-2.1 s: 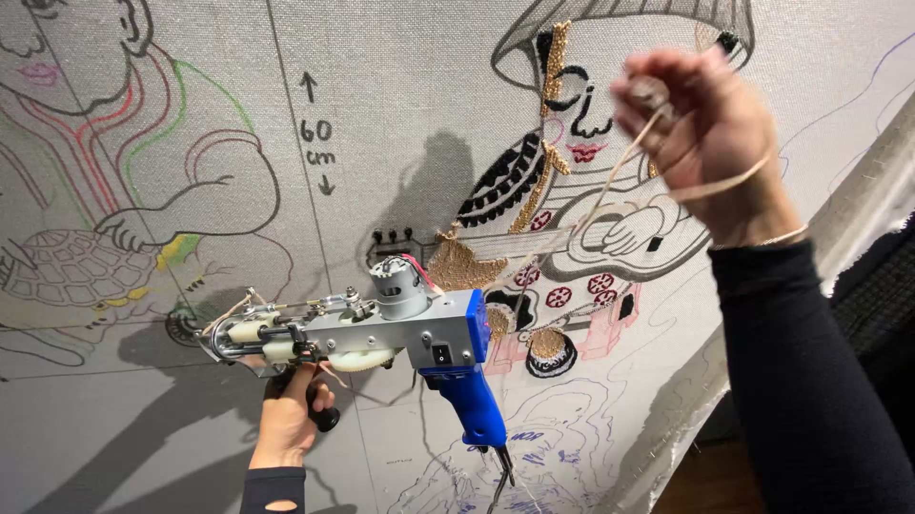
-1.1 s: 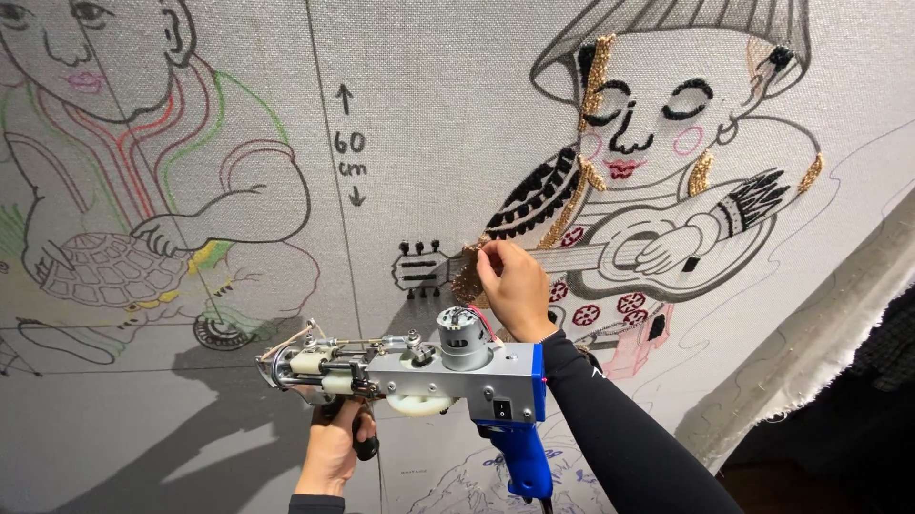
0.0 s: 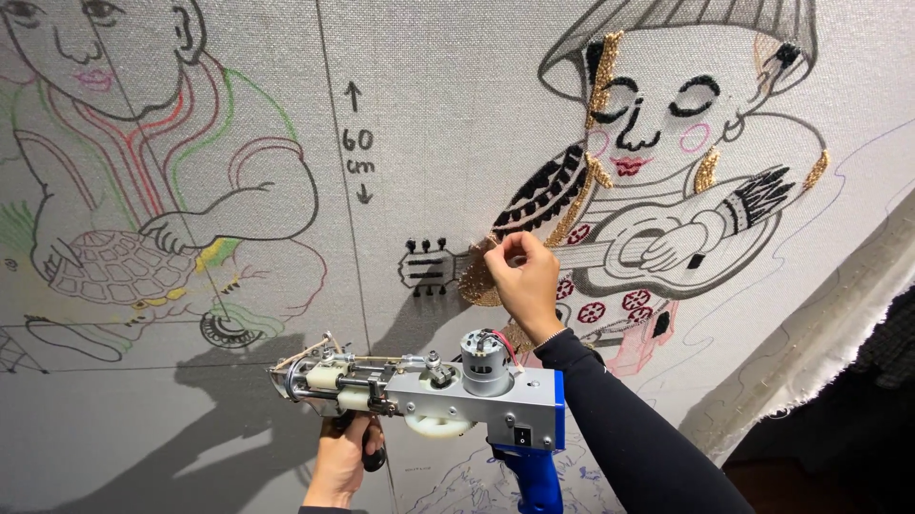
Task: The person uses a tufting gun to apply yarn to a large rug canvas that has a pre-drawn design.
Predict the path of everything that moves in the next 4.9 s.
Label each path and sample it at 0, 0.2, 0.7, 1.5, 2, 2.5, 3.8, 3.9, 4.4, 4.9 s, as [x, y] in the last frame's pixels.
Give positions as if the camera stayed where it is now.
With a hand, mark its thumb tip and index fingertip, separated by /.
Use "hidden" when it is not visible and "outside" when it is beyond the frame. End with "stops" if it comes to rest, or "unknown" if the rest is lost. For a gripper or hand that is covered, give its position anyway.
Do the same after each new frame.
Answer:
silver and blue tufting gun: [446, 398] [448, 398] [448, 400] [449, 405] [452, 403] [450, 412] [457, 405] [462, 399] [560, 364] [650, 385]
left hand: [370, 408]/[373, 418] [373, 408]/[375, 418] [371, 411]/[373, 421] [373, 418]/[377, 421] [375, 415]/[379, 420] [372, 421]/[374, 423] [381, 417]/[385, 425] [385, 412]/[388, 418] [457, 362]/[463, 366] [539, 355]/[545, 362]
right hand: [496, 247]/[502, 250] [499, 256]/[507, 261] [498, 241]/[501, 244] [483, 271]/[494, 232] [490, 264]/[500, 236] [484, 248]/[486, 238] [484, 299]/[491, 308] [497, 321]/[496, 312] [647, 433]/[583, 413] [681, 456]/[656, 446]

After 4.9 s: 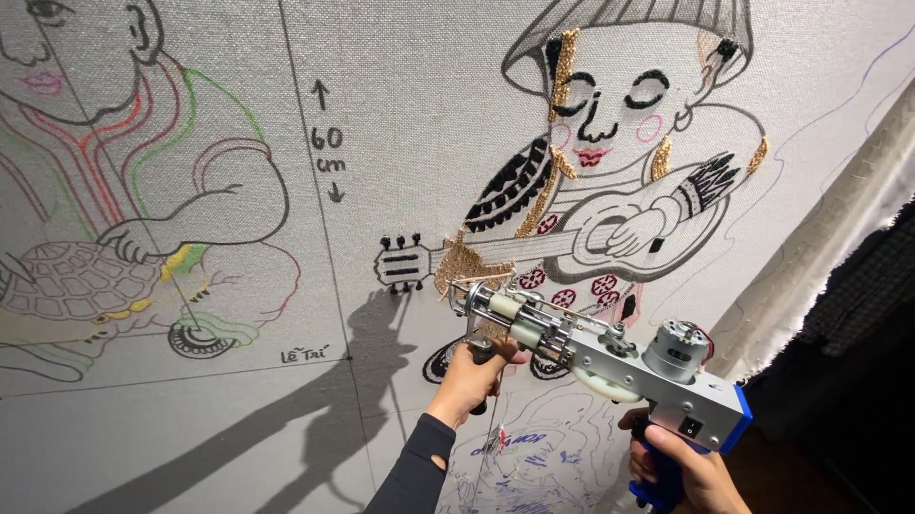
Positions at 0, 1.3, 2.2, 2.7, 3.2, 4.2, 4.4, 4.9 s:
silver and blue tufting gun: [618, 366] [610, 344] [562, 337] [541, 341] [549, 338] [547, 332] stops
left hand: [513, 345]/[519, 352] [513, 314]/[518, 319] [495, 304]/[490, 314] [485, 301]/[484, 305] [486, 296]/[484, 300] [483, 289]/[476, 291] stops
right hand: [648, 429]/[626, 423] [628, 405]/[616, 406] [567, 399]/[568, 398] [530, 402]/[544, 409] [535, 393]/[544, 399] [530, 386]/[525, 394] stops

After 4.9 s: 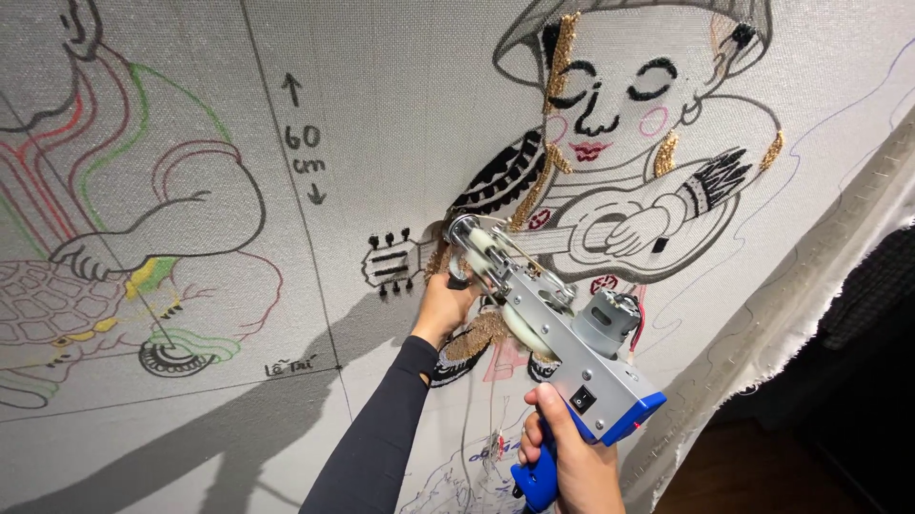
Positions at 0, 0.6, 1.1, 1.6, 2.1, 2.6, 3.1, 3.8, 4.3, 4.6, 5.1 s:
silver and blue tufting gun: [555, 331] [556, 330] [607, 357] [613, 369] [610, 368] [616, 371] [632, 377] [626, 365] [620, 359] [614, 357] [610, 353]
left hand: [486, 283]/[476, 294] [478, 289]/[480, 284] [508, 319]/[509, 308] [522, 334]/[514, 330] [523, 337]/[520, 335] [527, 339]/[524, 337] [463, 259]/[452, 246] [457, 270]/[453, 266] [514, 329]/[504, 318] [528, 332]/[519, 317] [526, 327]/[519, 315]
right hand: [542, 390]/[533, 402] [546, 390]/[533, 397] [623, 433]/[590, 424] [632, 444]/[605, 433] [625, 440]/[612, 435] [631, 444]/[610, 438] [654, 444]/[624, 437] [646, 439]/[631, 428] [643, 430]/[629, 427] [636, 427]/[623, 426] [635, 420]/[612, 420]

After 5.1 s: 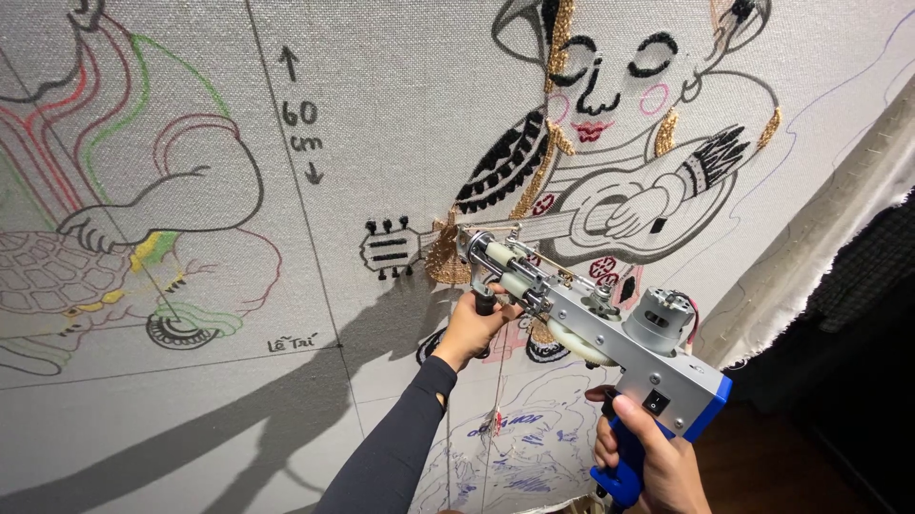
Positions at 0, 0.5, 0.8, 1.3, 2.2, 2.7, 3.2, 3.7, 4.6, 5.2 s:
silver and blue tufting gun: [600, 336] [584, 327] [554, 328] [536, 332] [545, 321] [548, 318] [596, 345] [603, 355] [596, 356] [592, 350]
left hand: [518, 310]/[512, 298] [508, 299]/[501, 292] [497, 292]/[491, 296] [486, 291]/[486, 298] [488, 281]/[486, 282] [491, 281]/[484, 278] [509, 302]/[507, 302] [517, 316]/[511, 312] [514, 322]/[508, 319] [511, 317]/[508, 322]
right hand: [622, 401]/[601, 401] [595, 388]/[586, 393] [560, 393]/[567, 393] [534, 400]/[547, 405] [536, 390]/[539, 404] [540, 389]/[547, 401] [604, 420]/[594, 405] [616, 432]/[611, 424] [606, 430]/[597, 418] [600, 422]/[590, 412]

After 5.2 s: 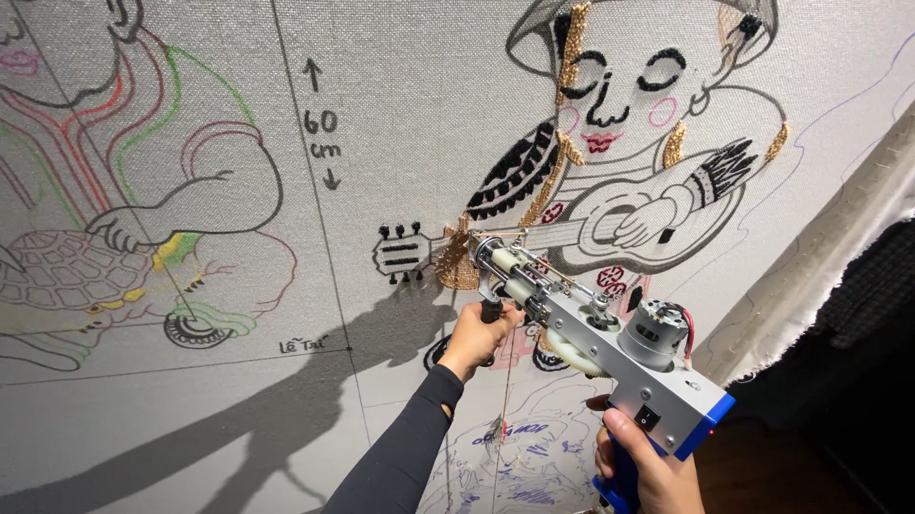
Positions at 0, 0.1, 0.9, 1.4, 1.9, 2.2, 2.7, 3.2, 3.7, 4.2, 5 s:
silver and blue tufting gun: [599, 346] [599, 345] [561, 329] [567, 320] [578, 323] [629, 343] [661, 354] stops
left hand: [521, 314]/[518, 319] [521, 315]/[518, 319] [504, 290]/[502, 294] [504, 282]/[504, 283] [506, 286]/[503, 287] [529, 307]/[532, 307] [542, 305]/[540, 293] [466, 235]/[454, 233] [472, 252]/[464, 254] [470, 241]/[465, 244] [467, 237]/[459, 240]
right hand: [607, 412]/[597, 403] [607, 411]/[597, 403] [557, 391]/[564, 391] [562, 382]/[571, 387] [578, 389]/[581, 388] [646, 416]/[625, 403] [686, 425]/[644, 410] [684, 430]/[645, 416] [682, 427]/[644, 416] [685, 431]/[647, 419] [690, 434]/[650, 425]

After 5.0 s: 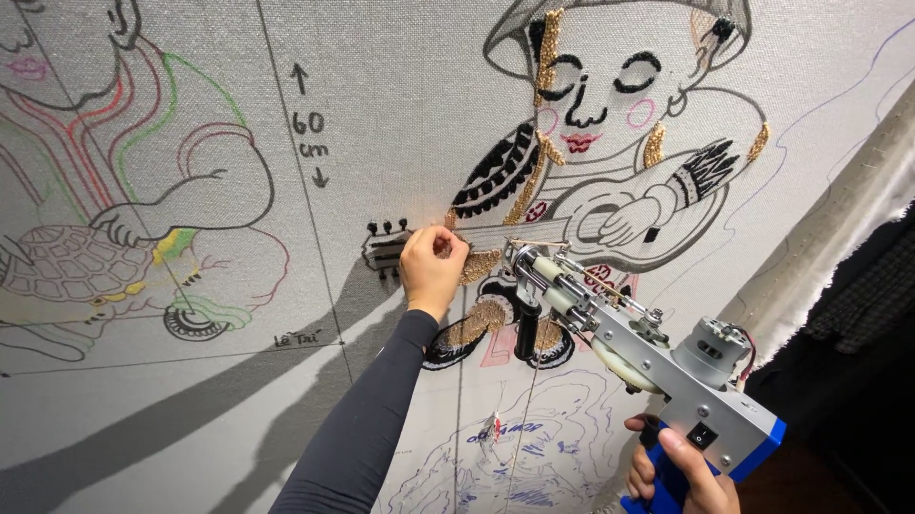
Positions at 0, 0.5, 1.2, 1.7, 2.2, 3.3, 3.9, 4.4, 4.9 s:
left hand: [454, 238]/[446, 241] [453, 224]/[442, 224] [444, 227]/[437, 228] [438, 223]/[433, 225] [435, 217]/[433, 221] [458, 235]/[450, 231] [456, 225]/[447, 213] [457, 221]/[456, 214] [456, 215]/[453, 211]

